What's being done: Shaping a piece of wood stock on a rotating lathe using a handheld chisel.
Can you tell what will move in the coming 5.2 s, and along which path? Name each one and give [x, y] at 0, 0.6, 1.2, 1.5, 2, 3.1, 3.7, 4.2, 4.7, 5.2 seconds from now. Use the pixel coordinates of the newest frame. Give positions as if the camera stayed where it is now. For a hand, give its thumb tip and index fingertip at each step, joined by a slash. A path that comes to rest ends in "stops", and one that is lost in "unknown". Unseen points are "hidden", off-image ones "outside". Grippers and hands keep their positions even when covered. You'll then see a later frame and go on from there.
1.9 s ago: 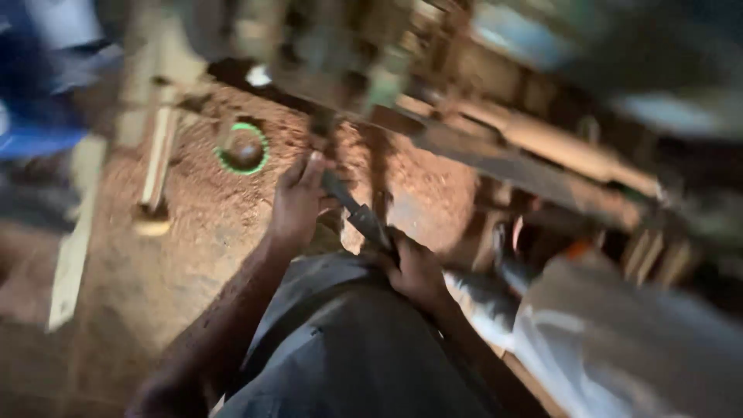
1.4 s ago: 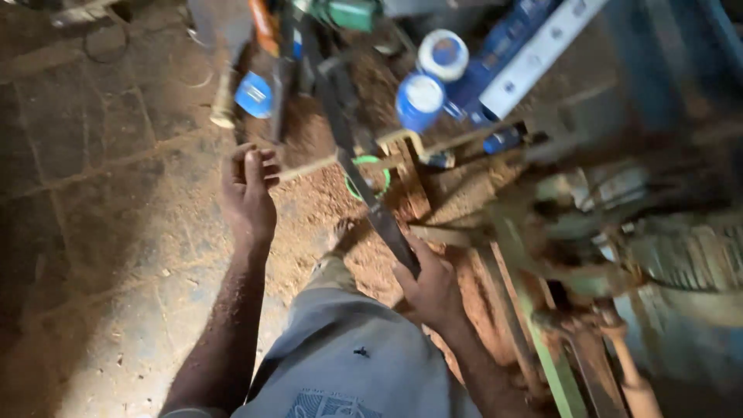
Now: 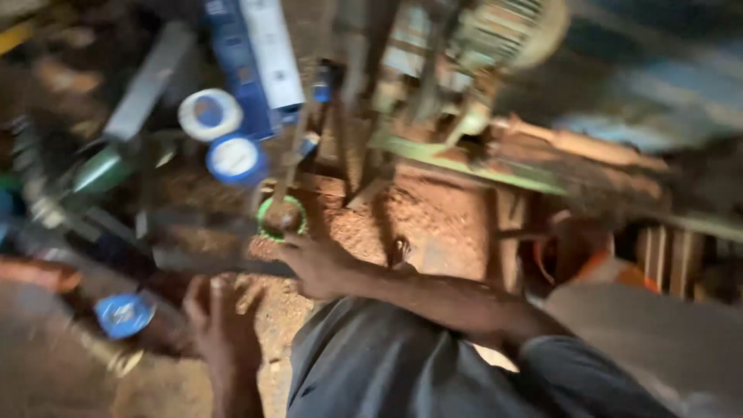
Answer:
wide flat round-nosed chisel: [238, 266] [525, 198] [533, 181] [535, 181] [538, 180] [538, 185] [542, 185] stops
left hand: [210, 281]/[199, 272] [535, 172]/[542, 170] [528, 150]/[536, 165] [525, 149]/[539, 166] [530, 151]/[538, 173] [533, 152]/[542, 173] [536, 151]/[552, 172] [544, 152]/[548, 173] [537, 145]/[545, 172] [535, 143]/[555, 161]
right hand: [297, 283]/[283, 252] [512, 238]/[511, 227] [533, 214]/[543, 192] [536, 211]/[550, 185] [537, 215]/[546, 189] [530, 224]/[545, 200] [539, 223]/[549, 197] [528, 224]/[549, 196] [539, 220]/[551, 191] [550, 218]/[555, 186]

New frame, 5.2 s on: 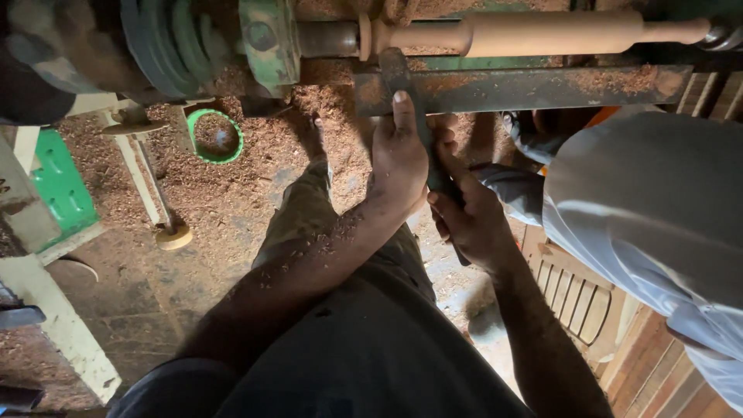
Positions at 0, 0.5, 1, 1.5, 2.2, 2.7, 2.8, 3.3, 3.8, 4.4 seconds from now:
wide flat round-nosed chisel: [425, 145] [434, 151] [436, 140] [422, 147] [493, 160] [498, 154] [498, 153] [491, 155] [502, 155] [492, 156]
left hand: [398, 94]/[438, 110] [442, 108]/[455, 127] [436, 106]/[448, 126] [402, 104]/[416, 110] [495, 123]/[508, 144] [501, 120]/[511, 158] [499, 118]/[508, 149] [491, 125]/[500, 146] [502, 123]/[509, 156] [482, 116]/[494, 139]
right hand: [436, 198]/[443, 145] [406, 204]/[443, 161] [420, 199]/[449, 148] [433, 197]/[438, 144] [480, 204]/[508, 173] [482, 204]/[507, 165] [485, 206]/[507, 168] [476, 211]/[499, 173] [484, 205]/[512, 166] [490, 203]/[499, 160]

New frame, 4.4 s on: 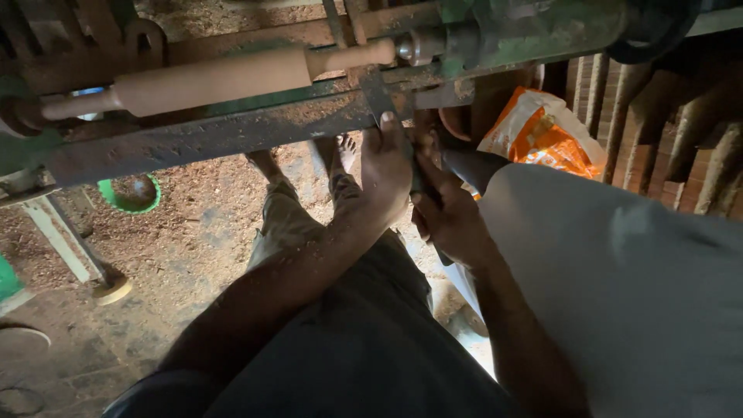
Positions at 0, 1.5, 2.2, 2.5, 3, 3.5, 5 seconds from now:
wide flat round-nosed chisel: [409, 151] [388, 154] [387, 166] [390, 170] [398, 158] [393, 159] [388, 142]
left hand: [389, 113]/[408, 133] [383, 116]/[403, 134] [385, 140]/[397, 150] [383, 130]/[403, 141] [382, 118]/[405, 132] [392, 116]/[409, 133] [374, 66]/[380, 30]
right hand: [415, 199]/[419, 153] [388, 210]/[403, 160] outside [624, 73]/[680, 42] [412, 195]/[411, 212] [390, 210]/[389, 220] [389, 198]/[387, 185]

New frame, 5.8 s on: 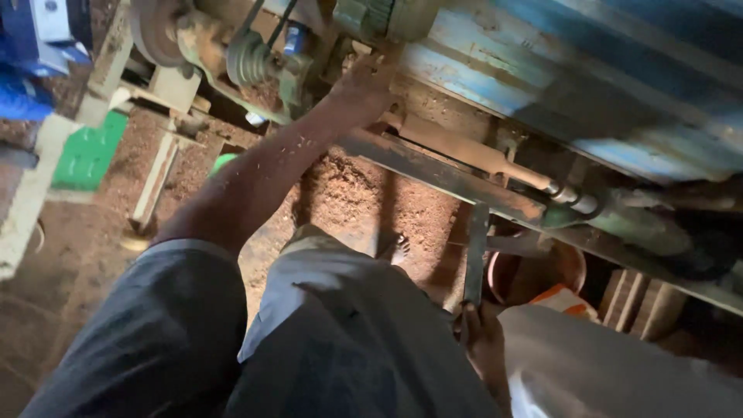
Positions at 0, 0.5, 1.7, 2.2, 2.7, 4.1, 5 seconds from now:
narrow pointed chisel with dark handle: hidden hidden outside outside outside [160, 366] [446, 233]
wide flat round-nosed chisel: [474, 273] [414, 277] [282, 322] [342, 304] [90, 321] outside hidden
left hand: [381, 99]/[397, 96] [343, 192]/[339, 187] [320, 316]/[315, 283] unknown
right hand: [469, 307]/[460, 312] [422, 309]/[427, 315] [356, 312]/[365, 303] [401, 306]/[411, 299] [199, 302]/[212, 287] [323, 331]/[319, 340] [470, 269]/[448, 272]

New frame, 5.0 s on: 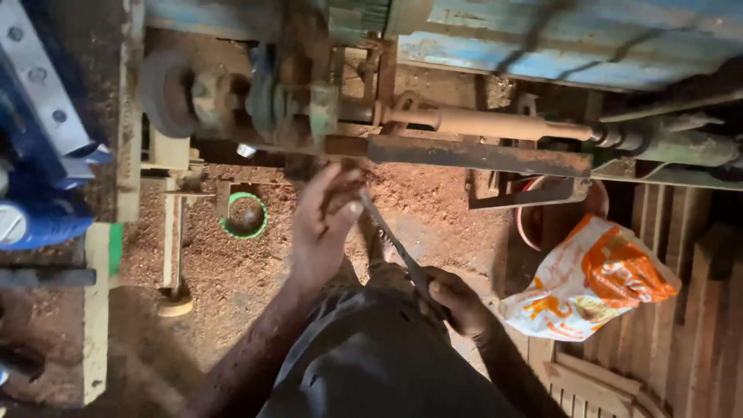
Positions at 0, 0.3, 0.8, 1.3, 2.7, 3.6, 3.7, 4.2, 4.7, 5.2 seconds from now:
narrow pointed chisel with dark handle: [405, 258] [429, 181] [423, 142] [424, 142] [427, 146] [425, 155] [426, 150] stops
left hand: [357, 206]/[351, 180] [421, 157]/[432, 160] [414, 128]/[422, 136] [414, 127]/[422, 141] [418, 129]/[428, 147] [418, 135]/[427, 148] [416, 134]/[424, 142] [415, 130]/[427, 145] [420, 129]/[434, 148] [422, 129]/[435, 148]
right hand: [432, 285]/[412, 286] [421, 227]/[426, 207] [426, 185]/[436, 165] [424, 186]/[435, 166] [422, 190]/[431, 169] [421, 193]/[433, 173] [426, 193]/[434, 173] [423, 190]/[432, 170] [421, 192]/[433, 171] [420, 196]/[435, 176]

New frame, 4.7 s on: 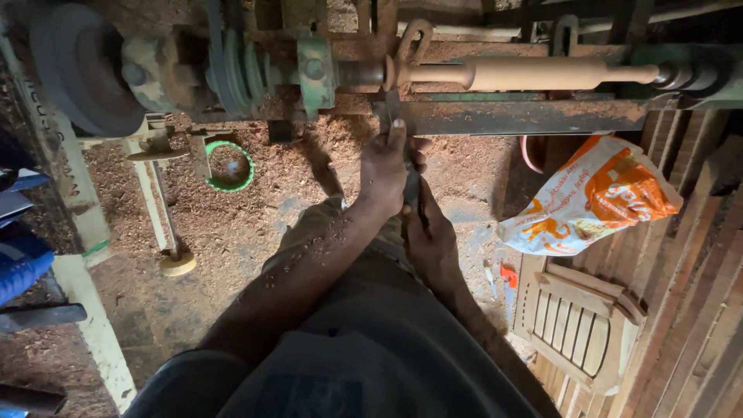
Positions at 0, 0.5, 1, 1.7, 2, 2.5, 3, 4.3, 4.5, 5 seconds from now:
left hand: [397, 122]/[418, 144] [400, 123]/[419, 145] [395, 122]/[409, 137] [390, 126]/[403, 129] [391, 126]/[409, 138] [393, 126]/[409, 133] [396, 125]/[421, 144] stops

